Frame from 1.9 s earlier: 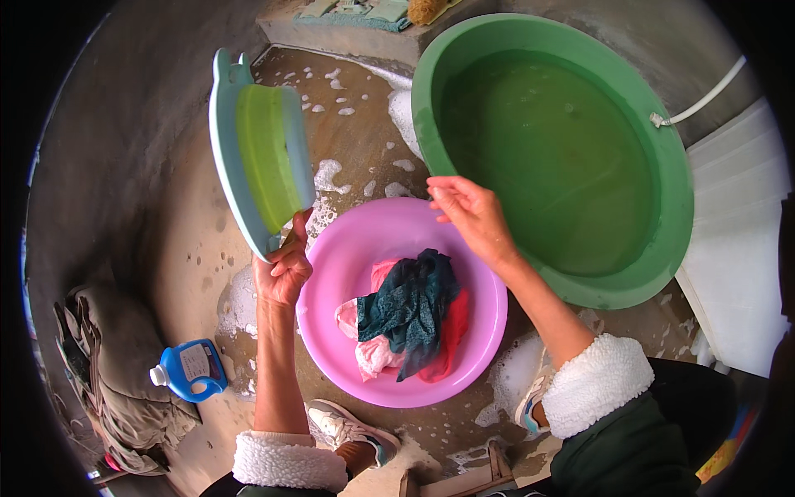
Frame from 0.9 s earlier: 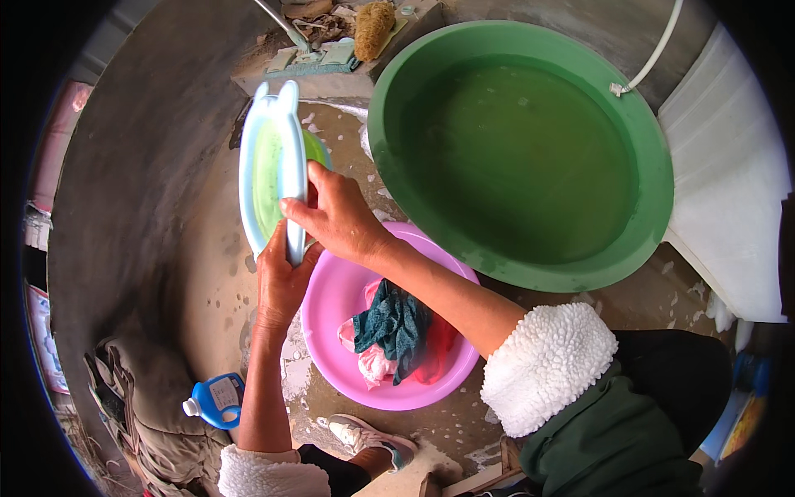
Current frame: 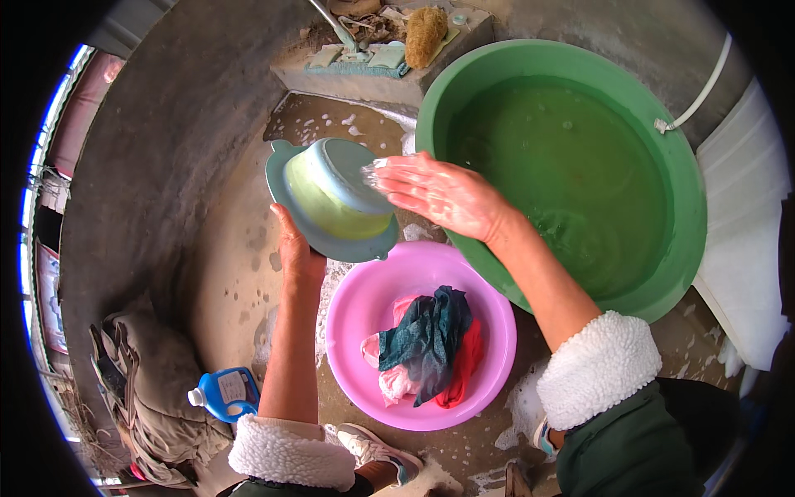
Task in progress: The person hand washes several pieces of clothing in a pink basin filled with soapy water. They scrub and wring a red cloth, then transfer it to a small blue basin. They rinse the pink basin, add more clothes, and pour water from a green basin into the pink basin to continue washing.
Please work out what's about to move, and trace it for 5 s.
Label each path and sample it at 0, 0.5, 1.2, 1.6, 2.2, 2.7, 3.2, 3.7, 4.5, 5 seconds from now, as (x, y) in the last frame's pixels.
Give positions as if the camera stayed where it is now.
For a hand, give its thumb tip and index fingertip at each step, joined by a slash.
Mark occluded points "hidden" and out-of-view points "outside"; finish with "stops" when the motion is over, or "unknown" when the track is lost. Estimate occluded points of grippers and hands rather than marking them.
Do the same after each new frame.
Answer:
small light blue and green collapsible basin: (333, 199) (337, 210) (335, 218) (333, 217) (328, 193) (339, 158) (569, 135) (649, 166) (606, 184) (578, 191)
left hand: (272, 204)/(303, 191) (267, 223)/(292, 207) (266, 240)/(290, 221) (264, 235)/(288, 219) (260, 203)/(292, 184) (230, 122)/(279, 102) (428, 325)/(413, 288) (465, 372)/(464, 336) (457, 372)/(461, 342) unknown
right hand: (438, 157)/(402, 166) (576, 213)/(572, 214) (505, 186)/(497, 187) (529, 199)/(510, 205) (392, 261)/(391, 185) (419, 174)/(416, 94) (620, 158)/(613, 156) (665, 200)/(673, 191) (623, 222)/(633, 207) (596, 228)/(604, 214)

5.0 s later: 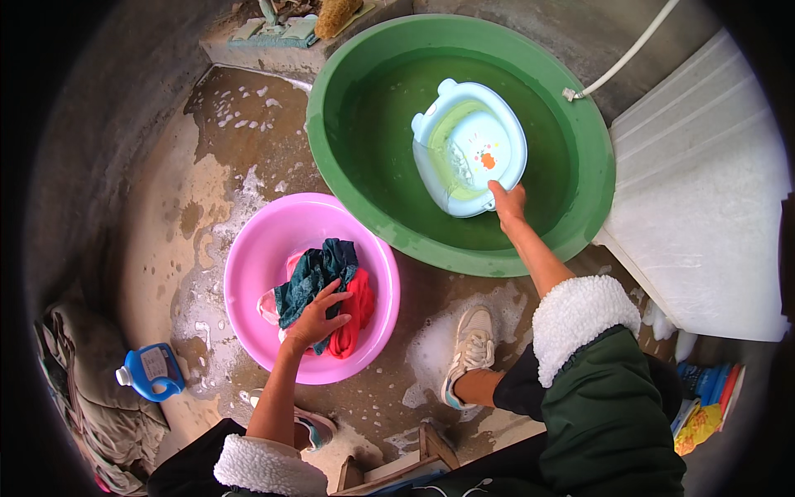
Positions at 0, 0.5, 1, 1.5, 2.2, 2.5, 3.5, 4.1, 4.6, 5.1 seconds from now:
small light blue and green collapsible basin: (471, 149) (431, 148) (363, 137) (260, 230) (350, 77) (482, 101) (431, 115) (421, 133) (365, 130) (271, 225)
right hand: (489, 184)/(500, 172) (464, 172)/(465, 171) (434, 148)/(432, 148) (342, 238)/(327, 199) (427, 125)/(430, 113) (513, 134)/(521, 126) (453, 145)/(464, 135) (453, 157)/(457, 158) (440, 139)/(436, 141) (353, 229)/(335, 190)

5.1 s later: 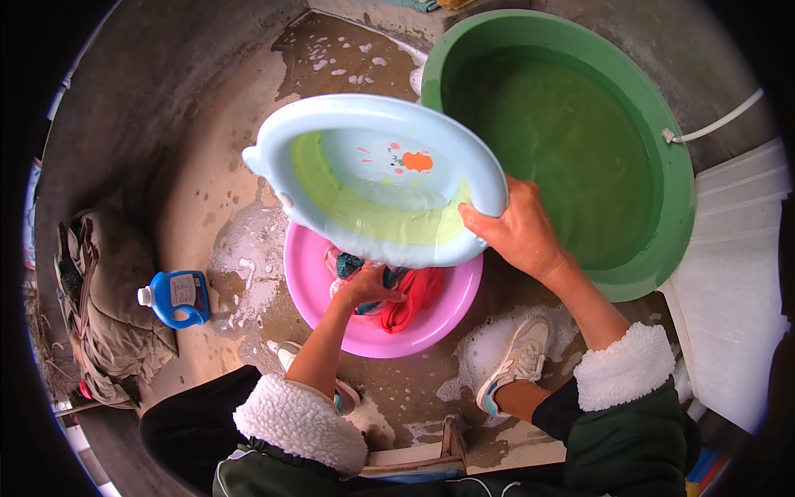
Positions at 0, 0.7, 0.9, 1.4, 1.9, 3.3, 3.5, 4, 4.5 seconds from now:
small light blue and green collapsible basin: (379, 179) (392, 92) (561, 78) (591, 146) (531, 158) (341, 211) (341, 271) (590, 102) (606, 135)
left hand: (405, 302)/(396, 253) (397, 300)/(390, 246) (397, 300)/(391, 246) (395, 300)/(391, 246) (396, 298)/(391, 246) (404, 284)/(396, 254) stops
right hand: (471, 209)/(461, 161) (497, 172)/(504, 130) (598, 135)/(599, 130) (603, 188)/(620, 179) (552, 188)/(551, 189) (425, 245)/(406, 179) (413, 271)/(390, 211) (608, 148)/(613, 146) (618, 178)/(630, 172)

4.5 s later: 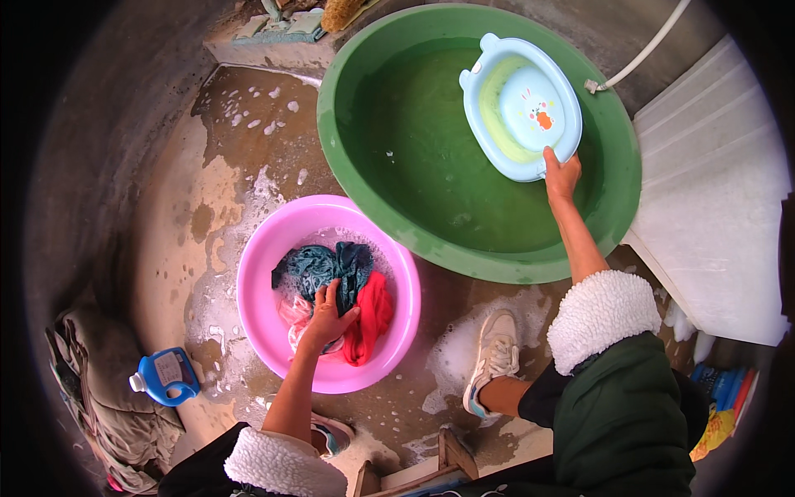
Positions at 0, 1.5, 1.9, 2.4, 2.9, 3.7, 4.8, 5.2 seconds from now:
small light blue and green collapsible basin: (522, 108) (398, 128) (317, 198) (227, 288) (337, 91) (493, 130) (396, 129) (319, 186)
left hand: (358, 313)/(336, 278) (363, 311)/(341, 277) (357, 298)/(349, 275) (345, 301)/(342, 282) (351, 306)/(335, 278) stops
right hand: (545, 148)/(557, 137) (467, 144)/(466, 147) (390, 203)/(386, 191) (317, 295)/(277, 248) (424, 141)/(430, 112) (515, 170)/(526, 163) (467, 147)/(465, 150) (394, 197)/(392, 188)

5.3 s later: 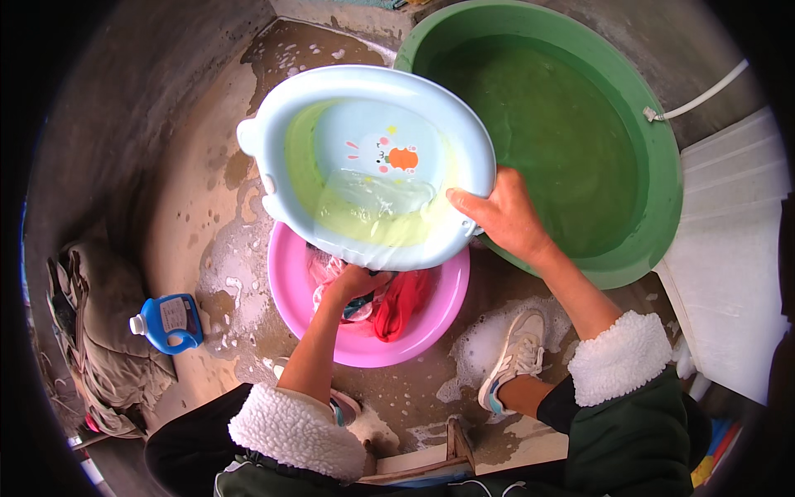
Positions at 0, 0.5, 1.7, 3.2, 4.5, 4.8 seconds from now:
small light blue and green collapsible basin: (370, 166) (315, 253) (512, 147) (323, 214) (606, 141) (608, 147)
left hand: (390, 278)/(386, 252) (385, 280)/(379, 248) (384, 277)/(371, 246) (386, 272)/(383, 258) (383, 274)/(370, 247) (383, 274)/(369, 246)
right hand: (455, 194)/(453, 175) (403, 255)/(379, 190) (537, 184)/(541, 185) (413, 250)/(394, 170) (616, 185)/(625, 181) (616, 190)/(625, 187)

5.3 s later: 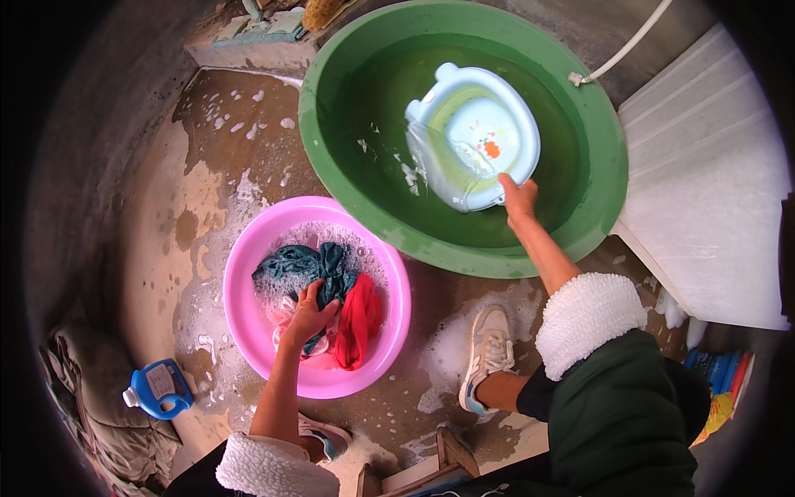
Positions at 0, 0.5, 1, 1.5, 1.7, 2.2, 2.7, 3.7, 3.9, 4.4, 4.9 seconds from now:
small light blue and green collapsible basin: (473, 138) (425, 136) (351, 134) (254, 239) (233, 278) (374, 62) (476, 91) (419, 129) (418, 101) (322, 150) (229, 273)
right hand: (499, 174)/(505, 175) (464, 160)/(466, 160) (428, 151)/(422, 148) (338, 244)/(321, 204) (316, 294)/(273, 226) (443, 118)/(444, 114) (501, 128)/(513, 119) (455, 157)/(458, 158) (468, 132)/(469, 134) (406, 159)/(402, 154) (318, 280)/(283, 221)

